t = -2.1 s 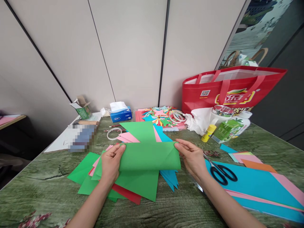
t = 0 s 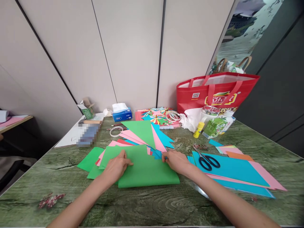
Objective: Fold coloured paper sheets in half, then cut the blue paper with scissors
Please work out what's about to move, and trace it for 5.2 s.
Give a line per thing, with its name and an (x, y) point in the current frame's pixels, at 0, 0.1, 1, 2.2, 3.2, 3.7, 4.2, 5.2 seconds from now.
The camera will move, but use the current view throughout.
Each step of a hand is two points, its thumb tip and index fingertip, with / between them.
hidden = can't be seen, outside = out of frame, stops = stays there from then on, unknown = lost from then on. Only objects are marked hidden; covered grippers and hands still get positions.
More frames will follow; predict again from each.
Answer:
green paper sheet: (147, 171) (148, 171) (149, 177) (149, 176) (151, 176) (149, 176) (149, 173) (123, 156)
left hand: (127, 163)/(131, 167) (128, 166)/(130, 171) (148, 179)/(144, 174) (146, 193)/(150, 164) (137, 200)/(148, 165) (126, 198)/(140, 177) (124, 184)/(142, 178) (141, 164)/(143, 152)
right hand: (168, 160)/(164, 162) (168, 160)/(165, 162) (152, 169)/(149, 164) (164, 194)/(160, 198) (183, 194)/(187, 200) (183, 195)/(186, 199) (172, 175)/(181, 185) (156, 139)/(154, 138)

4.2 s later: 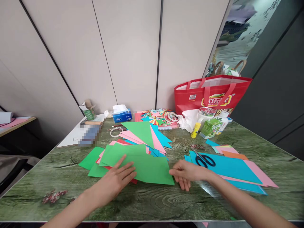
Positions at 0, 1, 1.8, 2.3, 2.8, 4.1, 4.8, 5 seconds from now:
green paper sheet: (146, 170) (122, 151) (109, 144) stops
green paper sheet: (142, 131) (142, 127) (139, 154) (143, 155) (141, 144) (144, 143) (145, 149) (145, 148)
left hand: (123, 180)/(140, 175) (139, 162)/(141, 151) (129, 144)/(130, 141) (130, 151)/(132, 144) (126, 146)/(125, 143) unknown
right hand: (169, 172)/(178, 182) (154, 139)/(152, 138) (155, 149)/(160, 131) (158, 149)/(155, 150) (164, 150)/(158, 139) (159, 143)/(165, 132) (162, 140)/(163, 140) (162, 140)/(162, 140)

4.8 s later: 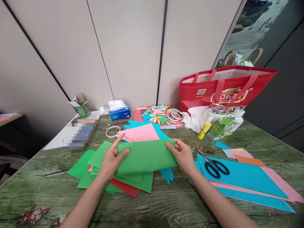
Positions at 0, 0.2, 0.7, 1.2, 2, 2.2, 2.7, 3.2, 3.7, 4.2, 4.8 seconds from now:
left hand: (130, 151)/(125, 136) (127, 147)/(127, 140) (126, 147)/(125, 145) stops

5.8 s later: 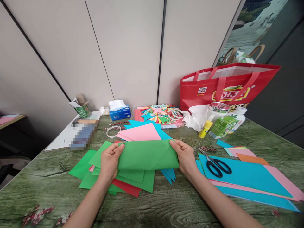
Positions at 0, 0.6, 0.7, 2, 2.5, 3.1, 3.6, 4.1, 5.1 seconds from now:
green paper sheet: (147, 155) (150, 168) (149, 169) (149, 174) (148, 175) (151, 171) (151, 171) (151, 171) (147, 172)
left hand: (126, 147)/(125, 147) (131, 158)/(126, 161) (131, 159)/(127, 162) (148, 173)/(146, 169) (149, 182)/(145, 172) (151, 193)/(150, 161) (150, 194)/(151, 160) (154, 194)/(151, 159) (126, 202)/(138, 165)
right hand: (170, 143)/(169, 143) (169, 152)/(169, 155) (170, 153)/(169, 156) (154, 168)/(150, 162) (152, 174)/(152, 173) (154, 187)/(156, 187) (175, 186)/(176, 187) (172, 184)/(179, 184) (175, 189)/(180, 185)

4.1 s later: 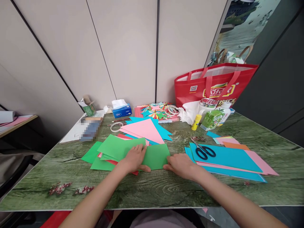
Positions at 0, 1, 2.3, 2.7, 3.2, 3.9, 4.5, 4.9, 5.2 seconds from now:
green paper sheet: (148, 158) (144, 158) (120, 146) (121, 144) stops
pink paper sheet: (145, 129) (145, 129) (145, 129) (144, 130) (144, 128) (132, 138) (142, 143) (142, 137) (141, 133)
left hand: (150, 173)/(148, 147) (128, 179)/(137, 152) (112, 131)/(113, 128) (135, 132)/(136, 132) (123, 127)/(131, 129) (121, 133)/(123, 131) (130, 139)/(131, 132) (129, 140)/(130, 134) (126, 141)/(128, 133)
right hand: (165, 165)/(172, 166) (167, 169)/(172, 166) (136, 163)/(132, 154) (157, 141)/(159, 132) (156, 136)/(153, 136) (149, 150)/(146, 149) (155, 138)/(154, 142) (160, 133)/(160, 129) (162, 132)/(160, 124)

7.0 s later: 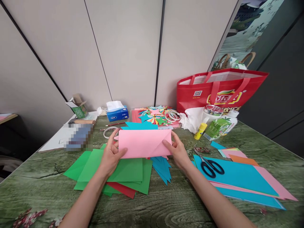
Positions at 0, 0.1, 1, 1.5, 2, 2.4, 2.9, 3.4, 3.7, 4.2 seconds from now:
pink paper sheet: (145, 144) (145, 146) (143, 151) (142, 152) (142, 152) (142, 151) (142, 151) (143, 153) (144, 161) (143, 168)
left hand: (130, 149)/(119, 130) (130, 150)/(119, 129) (122, 142)/(124, 143) (122, 143)/(122, 141) (120, 141)/(120, 139) (120, 141)/(120, 139) (119, 141)/(119, 140) (121, 142)/(121, 141) (125, 147)/(124, 149) (122, 159)/(122, 159)
right hand: (164, 142)/(167, 131) (163, 143)/(164, 134) (163, 144)/(164, 138) (162, 144)/(164, 137) (162, 145)/(164, 137) (163, 145)/(165, 136) (167, 141)/(166, 137) (167, 140)/(166, 140) (163, 147)/(165, 148) (162, 154)/(164, 157)

